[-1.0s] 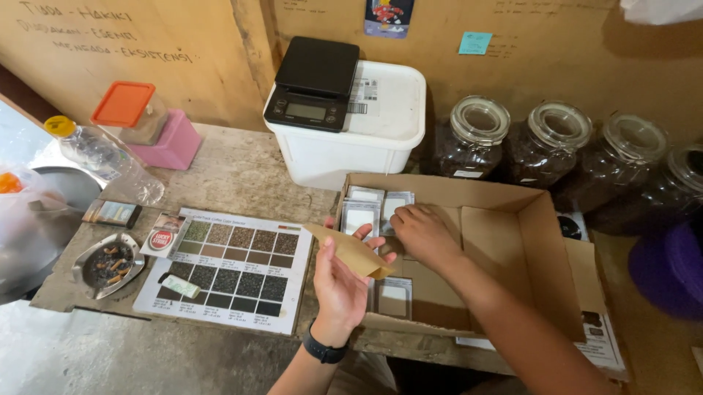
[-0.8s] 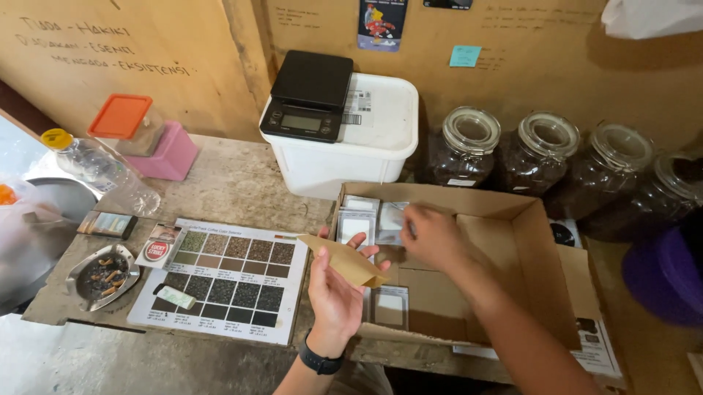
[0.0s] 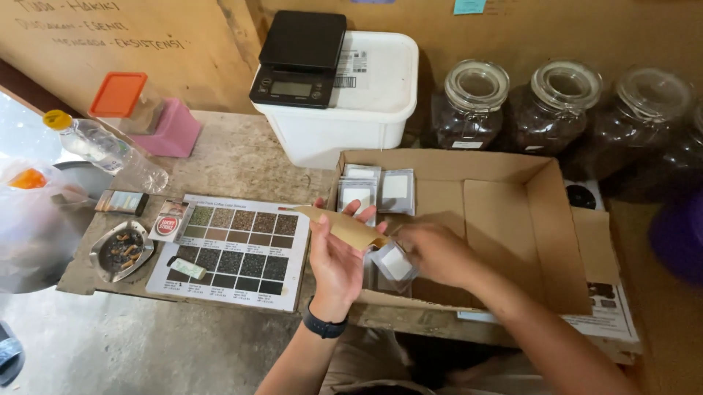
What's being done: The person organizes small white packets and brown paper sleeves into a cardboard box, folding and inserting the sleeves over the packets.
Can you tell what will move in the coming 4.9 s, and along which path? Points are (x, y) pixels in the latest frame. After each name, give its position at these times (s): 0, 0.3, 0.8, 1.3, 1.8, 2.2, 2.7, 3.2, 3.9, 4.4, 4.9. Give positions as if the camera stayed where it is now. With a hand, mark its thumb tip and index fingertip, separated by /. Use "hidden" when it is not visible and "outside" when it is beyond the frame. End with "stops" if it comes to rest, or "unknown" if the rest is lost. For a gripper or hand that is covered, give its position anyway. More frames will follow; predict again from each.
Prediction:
small white square packet: (393, 262) (392, 261) (440, 261) (423, 263) (409, 282) (399, 281) (397, 288) (397, 293) (414, 272) stops
left hand: (323, 214)/(323, 198) (320, 215)/(322, 198) (320, 223)/(318, 198) (317, 234)/(318, 203) (316, 229)/(318, 204) (315, 228)/(317, 205) (318, 226)/(319, 203) (320, 226)/(319, 201) (321, 232)/(314, 204) stops
right hand: (405, 253)/(391, 234) (400, 271)/(389, 246) (439, 249)/(432, 236) (426, 251)/(421, 239) (416, 269)/(396, 246) (404, 272)/(383, 247) (397, 276)/(381, 252) (399, 280)/(384, 252) (419, 255)/(411, 247) stops

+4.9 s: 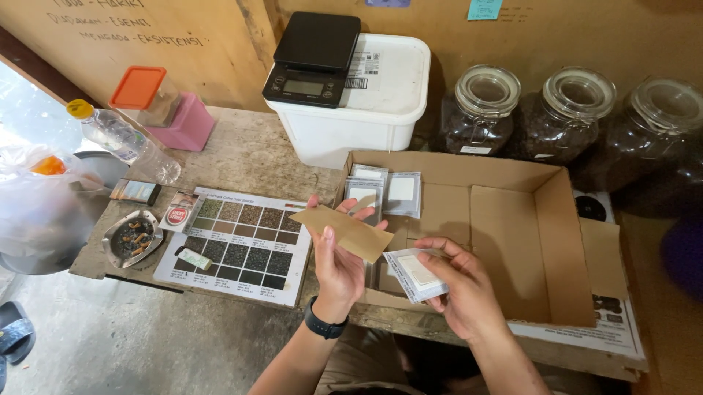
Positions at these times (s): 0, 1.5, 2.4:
brown paper sleeve: (343, 232) (354, 244) (356, 243)
left hand: (328, 228)/(318, 198) (360, 256)/(322, 203) (357, 254)/(326, 207)

